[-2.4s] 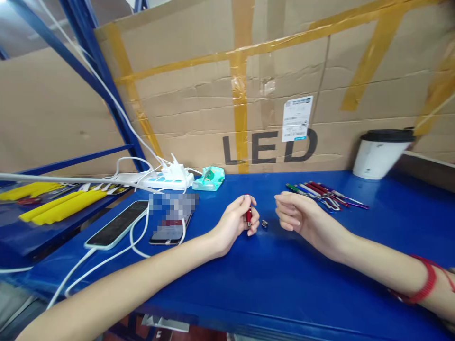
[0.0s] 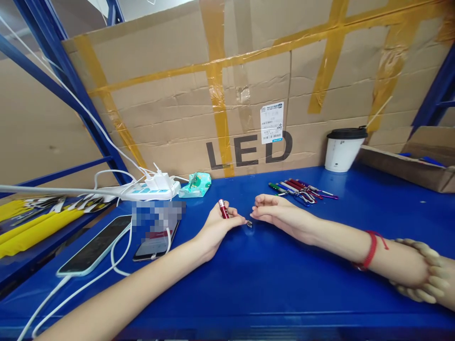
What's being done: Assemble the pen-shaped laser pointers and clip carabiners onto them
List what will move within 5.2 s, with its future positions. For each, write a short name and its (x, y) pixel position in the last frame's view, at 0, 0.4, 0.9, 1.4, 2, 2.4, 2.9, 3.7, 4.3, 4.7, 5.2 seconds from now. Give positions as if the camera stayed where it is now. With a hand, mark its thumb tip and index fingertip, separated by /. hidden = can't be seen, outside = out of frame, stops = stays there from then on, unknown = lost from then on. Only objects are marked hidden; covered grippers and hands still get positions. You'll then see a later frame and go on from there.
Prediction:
left hand: (248, 219)/(230, 205) (242, 215)/(228, 206) (241, 215)/(227, 207) (244, 211)/(231, 211) (242, 209)/(233, 211) (241, 208)/(234, 211) (241, 209)/(236, 213) (244, 207)/(239, 213) (246, 208)/(236, 213) (246, 212)/(235, 211) (243, 212)/(233, 211)
right hand: (252, 212)/(255, 201) (251, 213)/(255, 202) (252, 215)/(255, 203) (250, 211)/(249, 202) (248, 212)/(241, 205) (250, 213)/(241, 205) (247, 214)/(239, 205) (246, 212)/(240, 210) (246, 213)/(240, 215) stops

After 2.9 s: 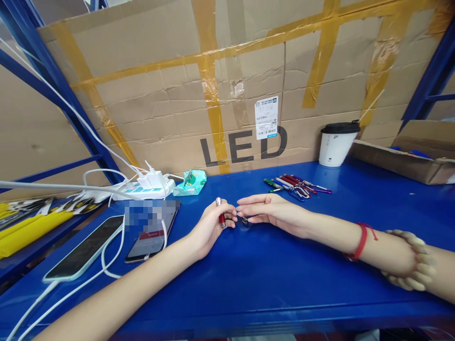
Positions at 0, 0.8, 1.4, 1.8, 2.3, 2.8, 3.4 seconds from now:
right hand: (242, 211)/(234, 202) (241, 209)/(235, 207) (240, 210)/(235, 212) (241, 213)/(232, 214) (240, 213)/(233, 214) (240, 212)/(232, 212) (240, 210)/(233, 209)

